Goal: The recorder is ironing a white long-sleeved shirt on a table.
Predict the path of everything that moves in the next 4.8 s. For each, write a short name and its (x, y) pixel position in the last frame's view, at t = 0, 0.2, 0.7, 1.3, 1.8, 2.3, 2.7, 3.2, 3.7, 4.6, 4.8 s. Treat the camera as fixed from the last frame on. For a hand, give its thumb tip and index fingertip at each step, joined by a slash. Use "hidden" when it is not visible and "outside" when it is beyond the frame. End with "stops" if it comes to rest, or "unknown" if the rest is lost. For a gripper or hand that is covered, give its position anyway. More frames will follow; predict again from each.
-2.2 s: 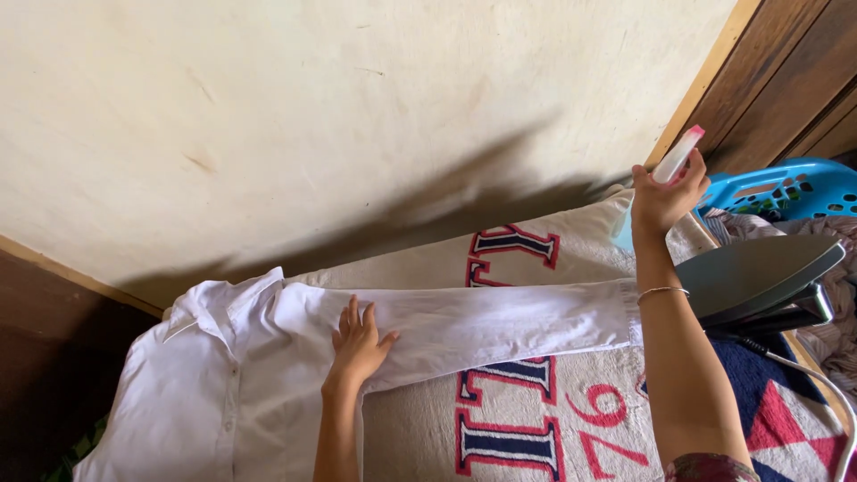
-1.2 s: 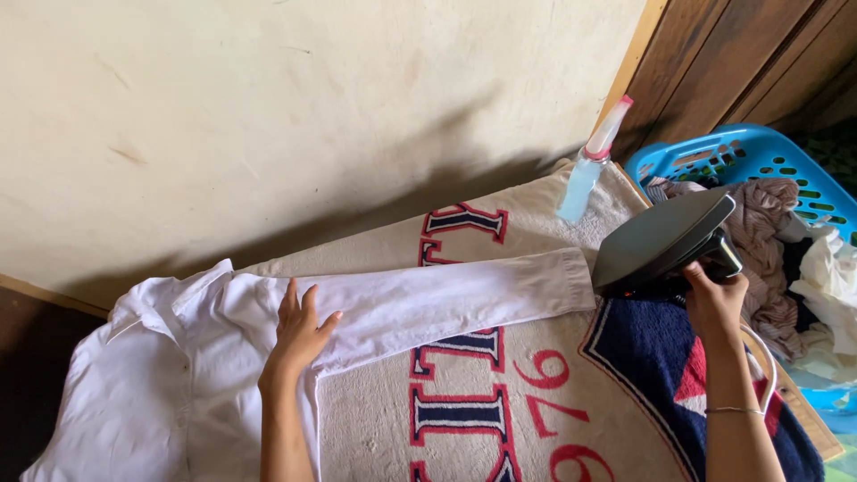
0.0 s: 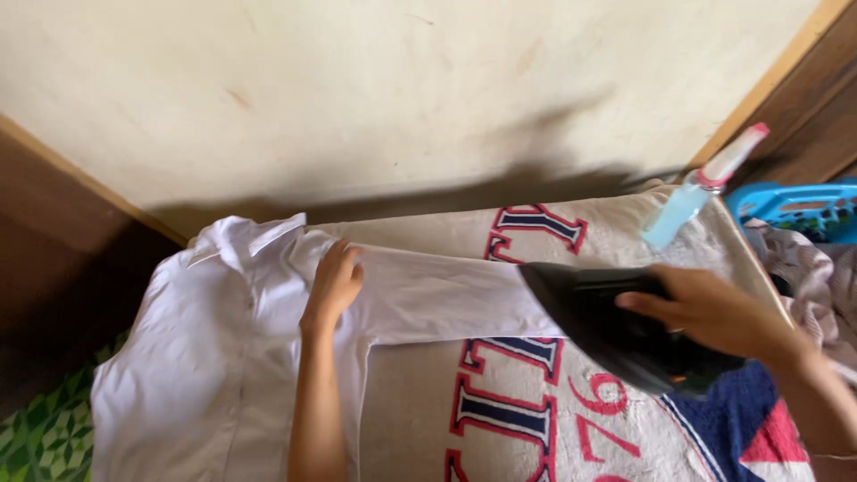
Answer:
black clothes iron: (623, 325) (514, 326) (425, 322) (390, 290) (400, 309) (378, 285) (402, 320) (383, 292) (377, 282) (403, 330) (386, 300)
left hand: (358, 265)/(356, 247) (345, 244)/(346, 229) (342, 234)/(338, 228) (333, 223)/(336, 221) (327, 228)/(329, 221) stops
right hand: (621, 298)/(639, 298) (510, 304)/(516, 293) (406, 295)/(410, 292) (374, 255)/(381, 261) (382, 270)/(394, 280) (360, 246)/(373, 253) (381, 283)/(393, 291) (363, 253)/(378, 262) (360, 255)/(368, 258) (394, 314)/(394, 312) (368, 271)/(379, 274)

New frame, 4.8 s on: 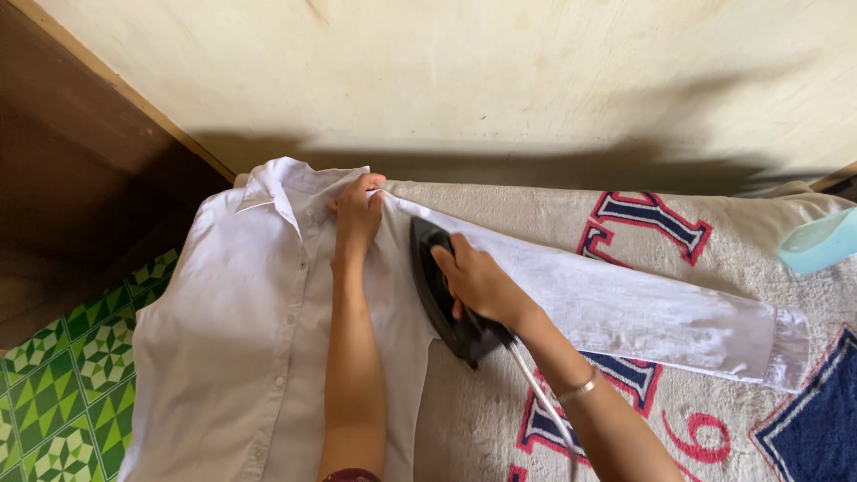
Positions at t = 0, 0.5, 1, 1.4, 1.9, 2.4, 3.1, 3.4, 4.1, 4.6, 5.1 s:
black clothes iron: (451, 292) (458, 303) (483, 313) (489, 319) (472, 276) (455, 276) (444, 275) (443, 263) (445, 271) (447, 273) (439, 254)
left hand: (380, 192)/(381, 179) (378, 195)/(381, 187) (394, 203)/(390, 191) (401, 207)/(392, 202) (398, 205)/(398, 203) (394, 198)/(399, 201) (386, 195)/(393, 195) stops
right hand: (436, 255)/(445, 258) (442, 261)/(452, 270) (475, 272)/(480, 283) (480, 278)/(489, 287) (463, 228)/(471, 245) (439, 224)/(446, 247) (427, 224)/(429, 245) (422, 212)/(434, 230) (427, 263)/(453, 228) (443, 254)/(455, 231) (428, 230)/(444, 220)

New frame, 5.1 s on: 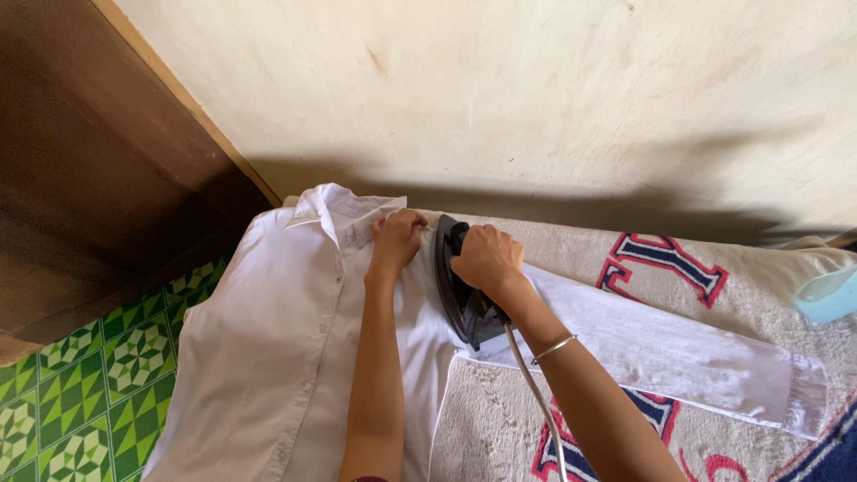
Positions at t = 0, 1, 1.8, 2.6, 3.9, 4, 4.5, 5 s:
black clothes iron: (467, 281) (477, 316) (494, 312) (509, 294) (486, 310) (494, 312) (498, 321) (476, 333)
left hand: (417, 223)/(424, 226) (417, 224)/(424, 225) (426, 232)/(427, 231) (436, 244)/(446, 235) (486, 316)/(487, 275) (498, 306)/(493, 266) (514, 311)/(493, 287) (498, 331)/(470, 306)
right hand: (460, 258)/(474, 250) (457, 283)/(475, 297) (480, 274)/(502, 285) (499, 250)/(521, 259) (528, 309)/(502, 280) (590, 334)/(569, 304) (753, 377)/(798, 365) (788, 371)/(797, 372)

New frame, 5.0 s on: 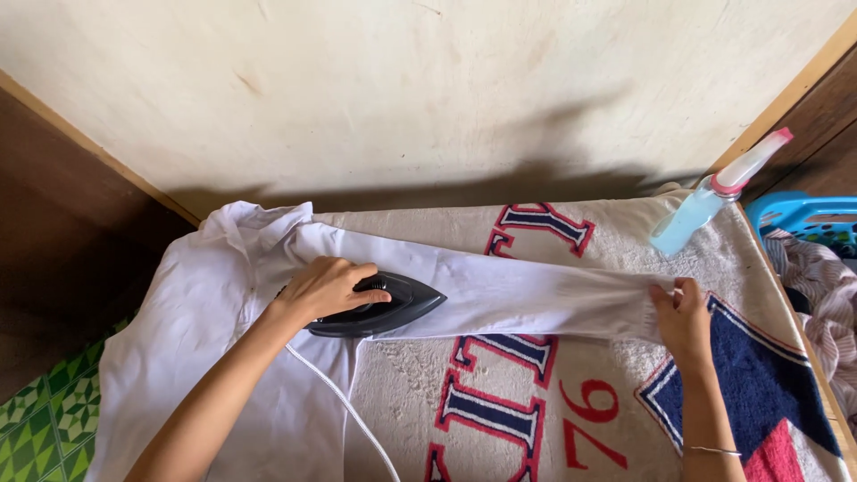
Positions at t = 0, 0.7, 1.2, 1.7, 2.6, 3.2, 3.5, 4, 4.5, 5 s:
black clothes iron: (371, 303) (416, 305) (417, 309) (427, 313) (448, 319) (467, 319) (478, 317) (497, 318) (524, 318) (565, 321)
left hand: (387, 297)/(365, 280) (440, 304)/(410, 286) (444, 306)/(411, 288) (454, 315)/(421, 294) (477, 324)/(445, 298) (497, 322)/(465, 294) (510, 322)/(477, 293) (530, 325)/(497, 295) (560, 327)/(522, 296) (605, 333)/(561, 301)
right hand: (653, 285)/(664, 286) (670, 327)/(670, 325) (675, 325)/(670, 318) (672, 325)/(662, 321) (662, 331)/(651, 331) (660, 329)/(649, 332) (660, 326)/(650, 333) (661, 340)/(654, 340) (661, 342)/(662, 348) (664, 337)/(657, 339)

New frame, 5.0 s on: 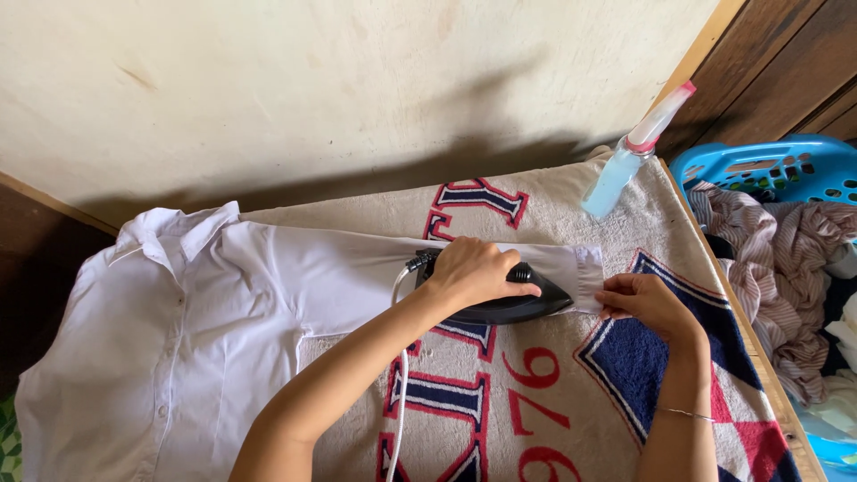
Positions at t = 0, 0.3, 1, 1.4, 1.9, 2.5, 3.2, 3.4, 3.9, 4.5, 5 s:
black clothes iron: (501, 291) (500, 290) (348, 293) (322, 287) (350, 287) (447, 285) (507, 288) (496, 292) (459, 296) (529, 307) (536, 308)
left hand: (537, 296)/(497, 271) (537, 295)/(494, 271) (379, 279)/(345, 266) (353, 267)/(314, 264) (380, 273)/(344, 267) (483, 282)/(449, 264) (549, 295)/(506, 271) (534, 301)/(491, 278) (494, 301)/(457, 278) (579, 313)/(539, 287) (536, 260)/(520, 261)
right hand: (601, 295)/(596, 297) (600, 294)/(598, 298) (600, 295)/(596, 298) (599, 296)/(596, 298) (599, 294)/(597, 299) (597, 272)/(594, 279) (599, 274)/(599, 275) (602, 294)/(599, 280) (604, 305)/(604, 290) (650, 277)/(646, 276) (596, 266)/(588, 265)

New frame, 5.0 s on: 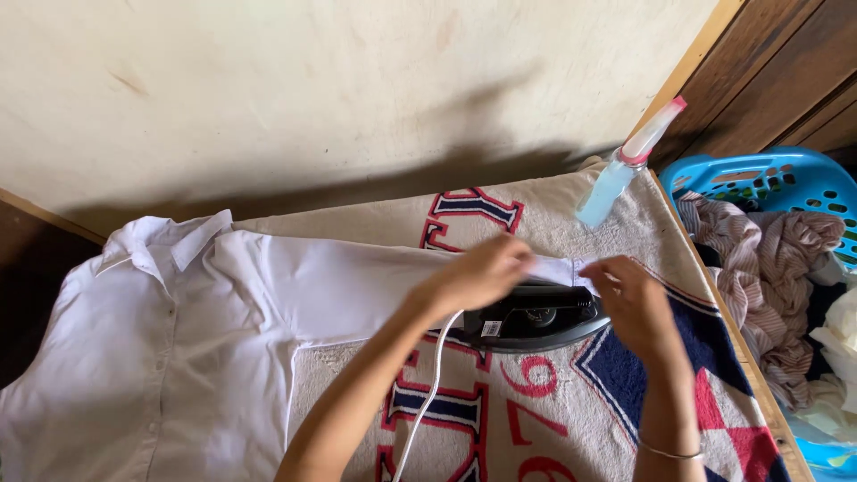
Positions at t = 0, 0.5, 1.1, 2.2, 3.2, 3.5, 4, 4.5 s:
black clothes iron: (532, 316) (533, 313) (465, 341) (387, 314) (356, 291) (346, 279) (328, 285) (430, 331)
left hand: (532, 269)/(515, 270) (407, 291)/(408, 271) (340, 253)/(344, 243) (341, 243)/(341, 248) (297, 243)/(298, 243) (291, 238)/(294, 232) (289, 239)/(283, 219) (288, 238)/(279, 216)
right hand: (589, 275)/(582, 274) (540, 270)/(553, 304) (466, 325)/(484, 324) (377, 299)/(368, 256) (345, 268)/(336, 233) (331, 258)/(319, 224) (310, 269)/(293, 239) (420, 318)/(402, 284)

